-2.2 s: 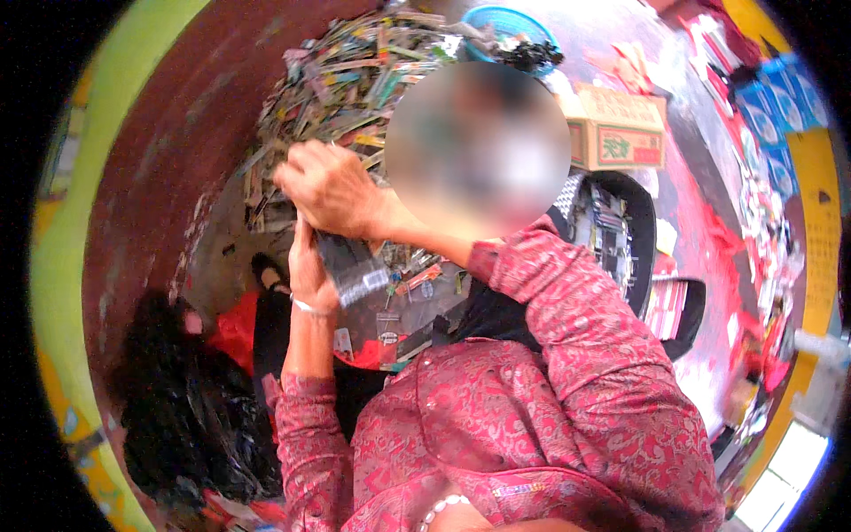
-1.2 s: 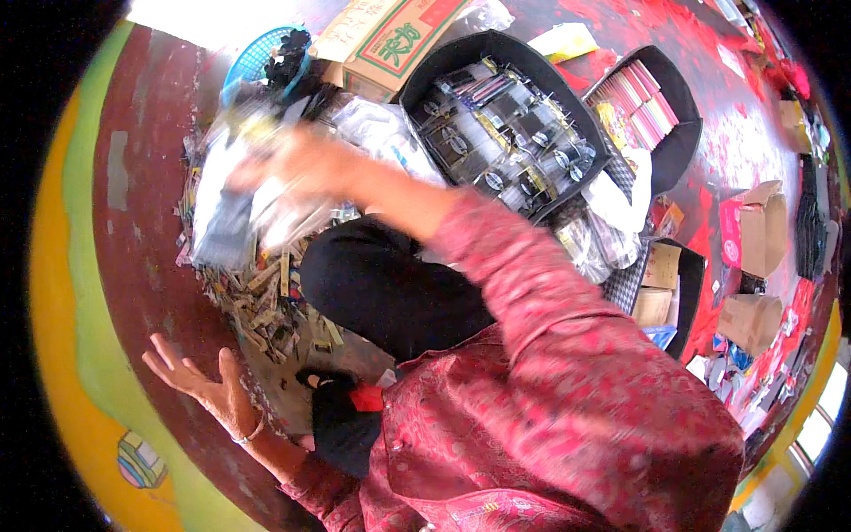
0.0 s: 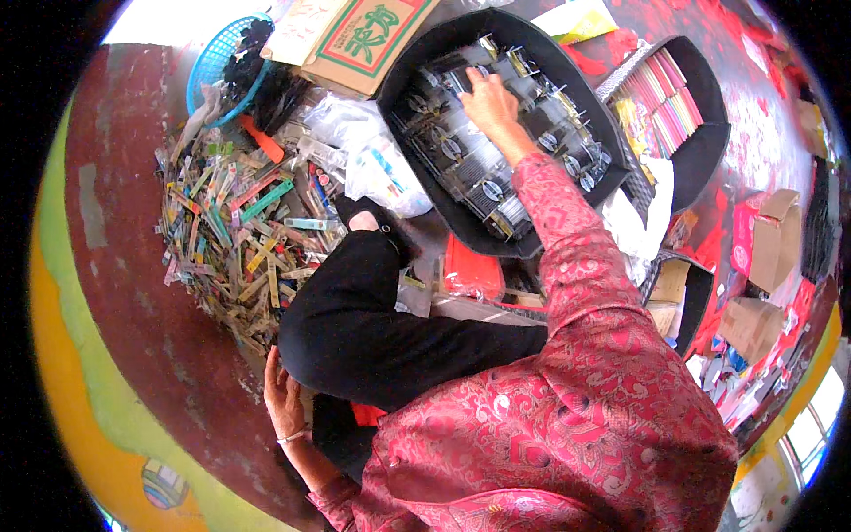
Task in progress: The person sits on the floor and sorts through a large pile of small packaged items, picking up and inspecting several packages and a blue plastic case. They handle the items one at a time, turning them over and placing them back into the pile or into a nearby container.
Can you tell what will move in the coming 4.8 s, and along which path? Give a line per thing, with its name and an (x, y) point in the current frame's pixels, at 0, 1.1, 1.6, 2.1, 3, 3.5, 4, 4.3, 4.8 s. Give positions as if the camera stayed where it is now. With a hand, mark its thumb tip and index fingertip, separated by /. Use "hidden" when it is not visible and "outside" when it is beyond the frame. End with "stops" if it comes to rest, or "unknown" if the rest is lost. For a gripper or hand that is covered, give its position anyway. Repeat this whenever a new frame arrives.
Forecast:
clear plastic bag with round item: hidden (277, 163) (337, 125) (346, 107) (352, 101) (337, 116) (343, 128) stops
long dark pen packet: hidden (324, 152) (324, 152) (324, 152) (339, 134) (322, 143) stops
green packaged ruler: (266, 201) (266, 201) (266, 201) (266, 201) (266, 201) (266, 201) (266, 201) (251, 212) (262, 260)
light blue packaged ruler: (307, 223) (307, 223) (307, 223) (307, 223) (307, 223) (307, 223) (290, 228) (277, 245) (277, 245)
left hand: (297, 375)/(275, 350) (270, 407)/(263, 394) (278, 387)/(284, 371) (284, 380)/(292, 365) (292, 378)/(299, 365) (291, 379)/(299, 366) (296, 377)/(303, 364) stops
right hand: (464, 96)/(473, 76) (258, 158)/(258, 159) (319, 122)/(326, 111) (352, 117)/(356, 107) (356, 142)/(362, 140) (333, 136)/(338, 126) (321, 250)/(310, 242) (285, 215)/(270, 205) (303, 256)/(286, 258)

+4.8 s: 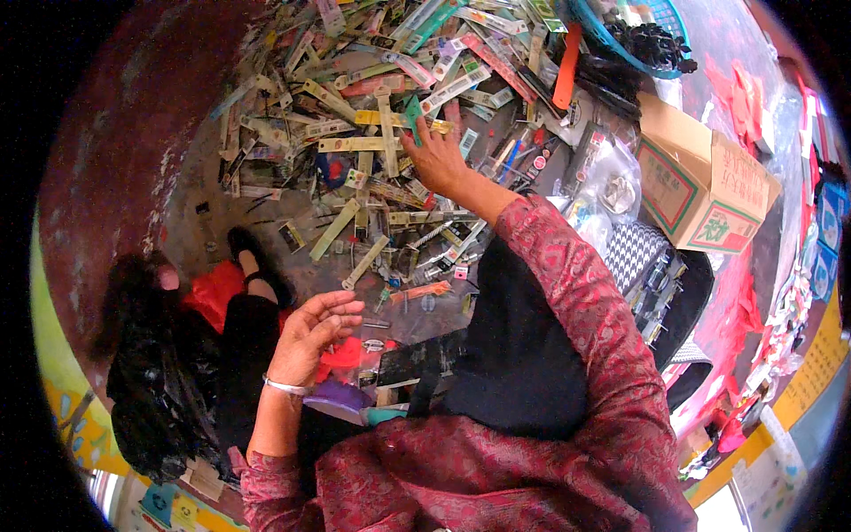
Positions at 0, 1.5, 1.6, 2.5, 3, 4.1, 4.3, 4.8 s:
blue Stitch cartoon wallet with lanyard: (338, 168) (338, 168) (338, 168) (338, 168) (338, 168) (362, 162) (372, 148) (443, 121)
green packaged ruler: (415, 120) (433, 180) stops
cream packaged ruler: (359, 144) (359, 144) (359, 144) (359, 144) (350, 175) (437, 153) stops
left hand: (340, 318)/(347, 296) (355, 330)/(364, 307) (354, 330)/(363, 307) (345, 334)/(356, 310) (357, 341)/(367, 317) (353, 347)/(368, 321) (353, 349)/(367, 323) (362, 337)/(374, 315)
right hand: (421, 162)/(407, 138) (441, 106)/(444, 90) (441, 107)/(443, 93) (472, 100)/(473, 96) (372, 179)/(345, 156) (372, 172)/(376, 149) (380, 161)/(387, 147) (454, 130)/(453, 120)

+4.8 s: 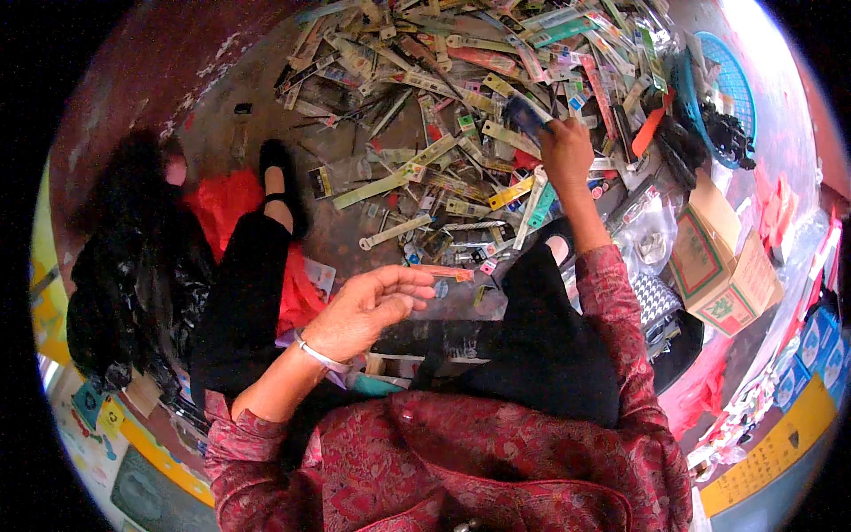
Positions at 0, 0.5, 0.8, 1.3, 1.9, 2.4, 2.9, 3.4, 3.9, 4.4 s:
blue Stitch cartoon wallet with lanyard: (528, 118) (494, 136) (470, 166) (450, 197) (448, 215) (443, 217) (449, 231) (454, 220) (482, 228) (457, 243)
left hand: (414, 298)/(428, 278) (412, 239)/(415, 224) (426, 228)/(423, 213) (418, 231)/(421, 222) (412, 232)/(412, 236) (420, 252)/(412, 248) (423, 245)/(416, 248) (431, 241)/(426, 239) (389, 195)/(389, 184) (384, 186)/(391, 191)
right hand: (543, 132)/(546, 123) (504, 142)/(494, 139) (483, 158)/(469, 160) (466, 200)/(455, 168) (468, 220)/(457, 174) (448, 253)/(433, 172) (461, 231)/(422, 201) (471, 221)/(427, 194) (534, 207)/(439, 187) (512, 183)/(443, 202)

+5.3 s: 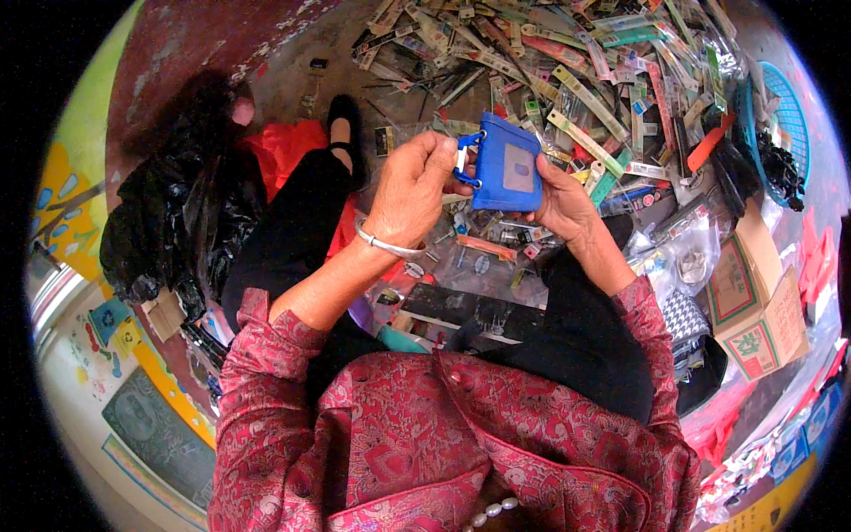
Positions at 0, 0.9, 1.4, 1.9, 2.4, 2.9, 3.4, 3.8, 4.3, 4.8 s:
blue Stitch cartoon wallet with lanyard: (505, 165) (511, 153) (486, 139) (492, 159) (500, 156) (488, 182) (484, 195) (485, 201) (476, 202) (471, 187)
left hand: (452, 138)/(469, 156) (442, 136)/(446, 116) (454, 145)/(455, 117) (470, 162)/(468, 131) (467, 170)/(460, 102) (489, 183)/(481, 128) (477, 181)/(480, 159) (480, 188)/(483, 168) (464, 173)/(473, 176) (449, 173)/(461, 181)
right hand: (542, 152)/(508, 155) (570, 189)/(553, 164) (550, 182)/(564, 122) (533, 184)/(539, 173) (535, 174)/(539, 176) (527, 196)/(536, 198) (532, 177)/(540, 169) (514, 174)/(520, 163) (513, 233)/(503, 170) (509, 198)/(494, 180)

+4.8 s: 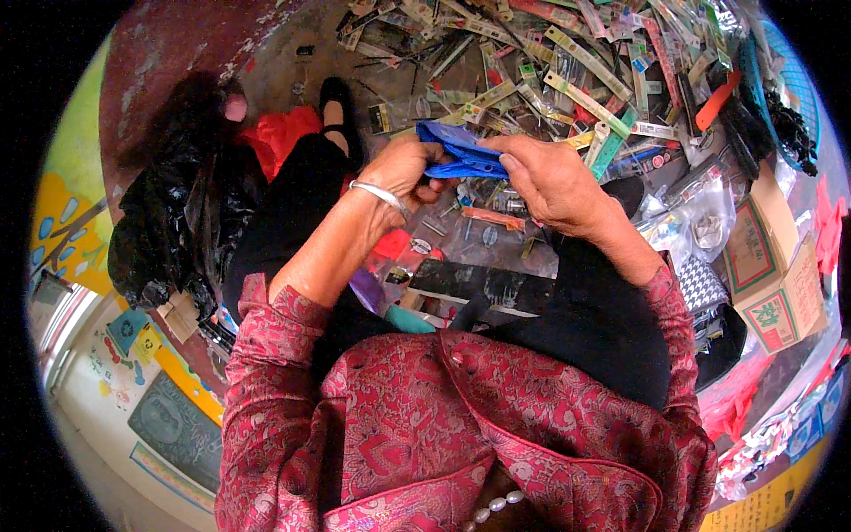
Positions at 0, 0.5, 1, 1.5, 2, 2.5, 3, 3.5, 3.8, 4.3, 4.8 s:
blue Stitch cartoon wallet with lanyard: (464, 154) (471, 149) (467, 139) (472, 139) (443, 129) (453, 94) (502, 139) (494, 138) (480, 143) (475, 134) (485, 137)
left hand: (441, 142)/(455, 150) (460, 149)/(472, 142) (446, 154)/(455, 131) (446, 152)/(452, 129) (449, 160)/(445, 154) (480, 157)/(477, 150) (468, 133)/(492, 117) (465, 137)/(470, 124) (458, 122)/(448, 111) (439, 109)/(442, 107) (459, 118)/(458, 67)
right hand: (504, 162)/(486, 144) (510, 154)/(507, 141) (517, 133)/(514, 115) (497, 148)/(505, 124) (506, 159)/(501, 126) (522, 150)/(525, 133) (540, 127)/(541, 128) (538, 107)/(538, 108) (515, 132)/(515, 105) (550, 129)/(532, 97) (555, 132)/(539, 123)

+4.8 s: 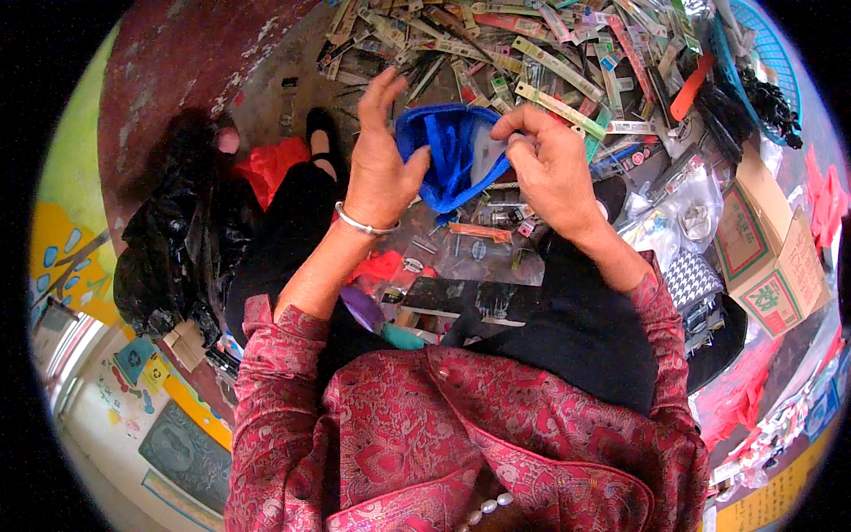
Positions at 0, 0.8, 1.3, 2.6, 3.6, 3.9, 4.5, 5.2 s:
blue Stitch cartoon wallet with lanyard: (451, 156) (451, 138) (515, 101) (549, 59) (448, 131) (443, 133) (466, 146) (479, 104)
left hand: (426, 140)/(419, 92) (418, 123)/(416, 114) (379, 135)/(380, 126) (420, 210)/(432, 206) (426, 144)/(435, 126) (431, 147)/(433, 130) (425, 132)/(444, 136) (452, 154)/(466, 150)
right hand: (516, 142)/(501, 135) (516, 139)/(503, 133) (561, 111)/(550, 104) (581, 97)/(583, 82) (508, 129)/(489, 113) (505, 124)/(496, 112) (508, 115)/(504, 132) (523, 106)/(512, 117)

